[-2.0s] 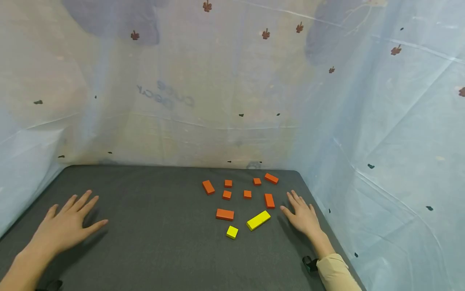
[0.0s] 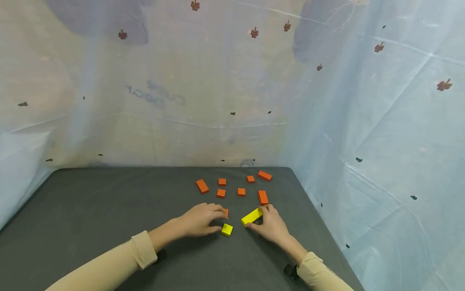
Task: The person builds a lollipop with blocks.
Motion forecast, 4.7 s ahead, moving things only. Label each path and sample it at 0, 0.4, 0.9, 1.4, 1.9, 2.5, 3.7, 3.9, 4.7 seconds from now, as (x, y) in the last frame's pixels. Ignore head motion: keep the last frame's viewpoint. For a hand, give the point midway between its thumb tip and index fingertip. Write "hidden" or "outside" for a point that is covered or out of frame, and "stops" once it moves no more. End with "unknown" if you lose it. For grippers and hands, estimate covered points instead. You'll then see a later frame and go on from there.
long yellow block: (252, 217) (251, 217) (251, 216) (242, 210) (214, 214) (186, 238) (179, 244) stops
small yellow square block: (227, 230) (228, 230) (228, 231) (219, 224) (195, 211) (185, 214) (182, 220) stops
left hand: (221, 228) (224, 233) (223, 234) (216, 228) (190, 216) (181, 218) (179, 221) (179, 222) (179, 226)
right hand: (250, 219) (249, 219) (248, 218) (240, 212) (212, 216) (182, 240) (178, 251) stops

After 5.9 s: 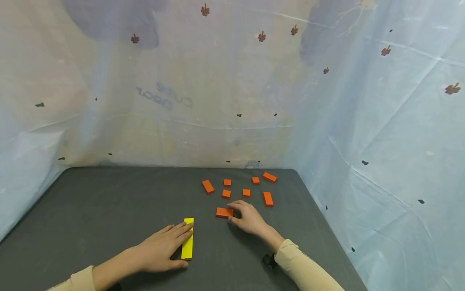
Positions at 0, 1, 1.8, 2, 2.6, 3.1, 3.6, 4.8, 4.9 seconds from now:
orange rectangular block: (225, 213) (220, 211) (192, 211) stops
right hand: (224, 213) (219, 212) (193, 212) (191, 213) (190, 216) (189, 215) (217, 195) (223, 195) (223, 195)

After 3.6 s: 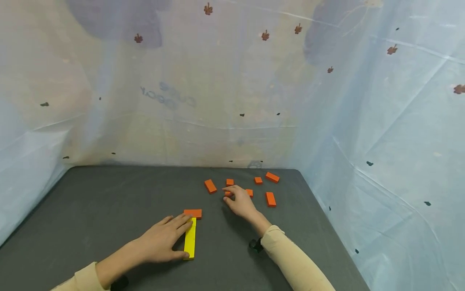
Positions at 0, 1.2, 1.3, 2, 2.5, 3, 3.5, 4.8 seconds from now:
small orange square block: (228, 194) (228, 194) (228, 194) (212, 193) (197, 198) (190, 204) stops
right hand: (219, 195) (226, 195) (225, 195) (209, 194) (195, 199) (187, 205) (186, 208) (199, 194)

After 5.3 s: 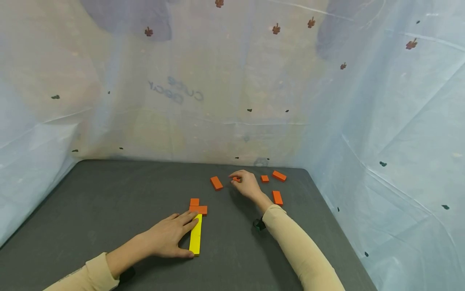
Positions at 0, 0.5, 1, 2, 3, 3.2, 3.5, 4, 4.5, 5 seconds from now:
small orange square block: (236, 179) (236, 179) (236, 180) (220, 179) (204, 198) (203, 200) stops
right hand: (227, 180) (233, 179) (233, 180) (218, 181) (201, 200) (200, 202) (200, 204) (200, 204) (206, 196) (236, 188)

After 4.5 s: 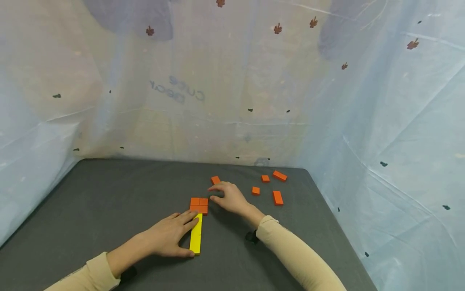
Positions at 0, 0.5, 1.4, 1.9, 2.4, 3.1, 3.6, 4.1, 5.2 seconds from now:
orange rectangular block: (278, 197) (278, 197) (277, 197) (278, 197) (268, 192) (234, 189) (212, 189) (194, 193) (186, 198)
right hand: (206, 195) (237, 187) (274, 195) (275, 197) (265, 193) (231, 190) (209, 190) (190, 194) (182, 195)

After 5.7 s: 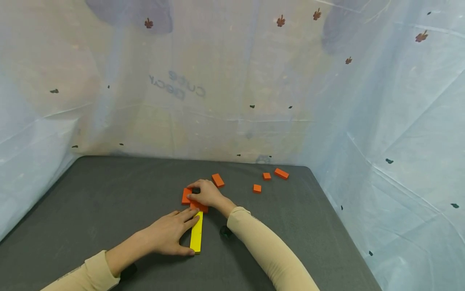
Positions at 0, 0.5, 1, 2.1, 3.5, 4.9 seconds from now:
orange rectangular block: (218, 180) (218, 180) (218, 180) (218, 180) (216, 198) (213, 197)

